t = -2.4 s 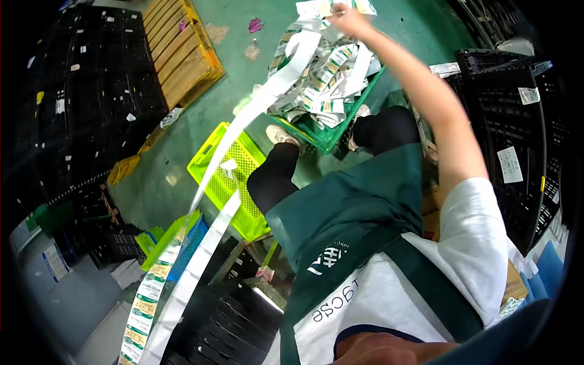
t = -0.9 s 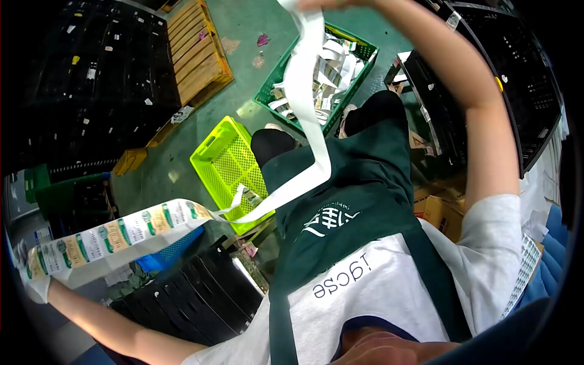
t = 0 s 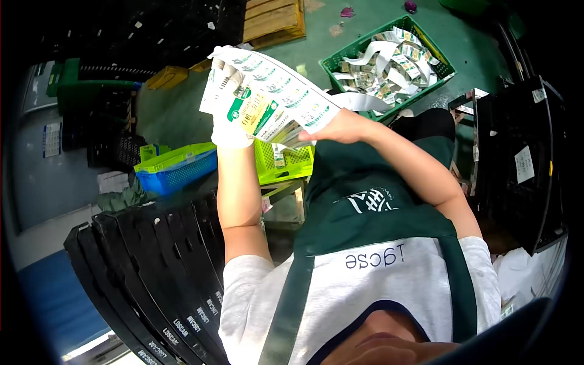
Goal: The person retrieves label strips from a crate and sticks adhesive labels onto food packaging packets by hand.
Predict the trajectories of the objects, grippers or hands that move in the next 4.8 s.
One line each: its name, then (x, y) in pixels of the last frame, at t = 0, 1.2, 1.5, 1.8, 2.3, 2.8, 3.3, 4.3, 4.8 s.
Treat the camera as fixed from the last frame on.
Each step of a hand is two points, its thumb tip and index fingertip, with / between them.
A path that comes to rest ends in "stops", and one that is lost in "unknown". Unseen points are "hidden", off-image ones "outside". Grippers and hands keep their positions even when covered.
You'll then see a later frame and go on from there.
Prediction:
long strip of green, yellow and white product labels: (254, 111) (262, 106) (288, 123) (293, 125) (294, 129) (288, 128) (290, 130) (292, 135) (287, 126)
white sheet of small green stickers: (283, 87) (309, 115) (223, 115) (237, 117) (244, 116) (237, 121) (234, 124) (380, 114) (366, 84)
left hand: (215, 62)/(228, 64) (264, 62)/(271, 63) (262, 70)/(259, 78) (266, 81)/(286, 72) (268, 83)/(286, 75) (271, 81)/(286, 68) (276, 87)/(284, 89) (337, 100)/(335, 82) (328, 88)/(324, 75)
right hand: (303, 137)/(291, 108) (310, 108)/(308, 109) (325, 111)/(308, 79) (313, 110)/(285, 88) (305, 111)/(279, 99) (305, 110)/(276, 99) (306, 105)/(297, 76) (367, 102)/(361, 95) (394, 87)/(394, 93)

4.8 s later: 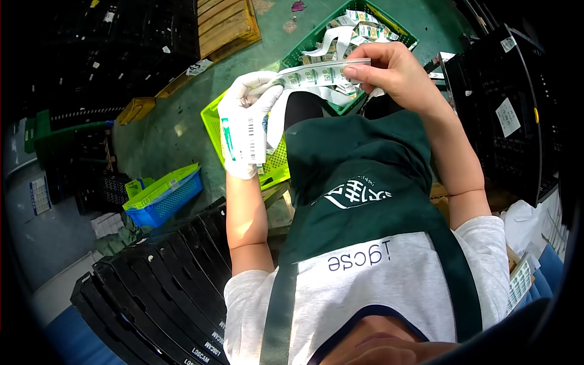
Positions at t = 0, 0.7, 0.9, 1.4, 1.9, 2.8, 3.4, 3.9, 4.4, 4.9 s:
long strip of green, yellow and white product labels: (246, 139) (243, 145) (248, 142) (251, 139) (237, 130) (216, 124) (240, 135) (243, 137) (286, 128) (258, 129)
white sheet of small green stickers: (318, 75) (318, 80) (315, 86) (305, 93) (226, 39) (163, 36) (157, 65) (156, 71) (258, 35) (207, 56)
left hand: (279, 90)/(272, 77) (279, 101)/(281, 103) (285, 101)/(285, 104) (289, 101)/(293, 98) (231, 83)/(241, 70) (185, 54)/(193, 44) (218, 83)/(215, 72) (223, 84)/(222, 71) (278, 70)/(293, 62) (255, 78)/(256, 65)
right hand: (347, 70)/(349, 77) (352, 63)/(359, 65) (332, 67)/(330, 47) (323, 85)/(304, 82) (327, 97)/(311, 80) (263, 150)/(253, 135) (271, 123)/(278, 115) (265, 117)/(282, 110) (265, 88)/(269, 79) (292, 116)/(284, 97)

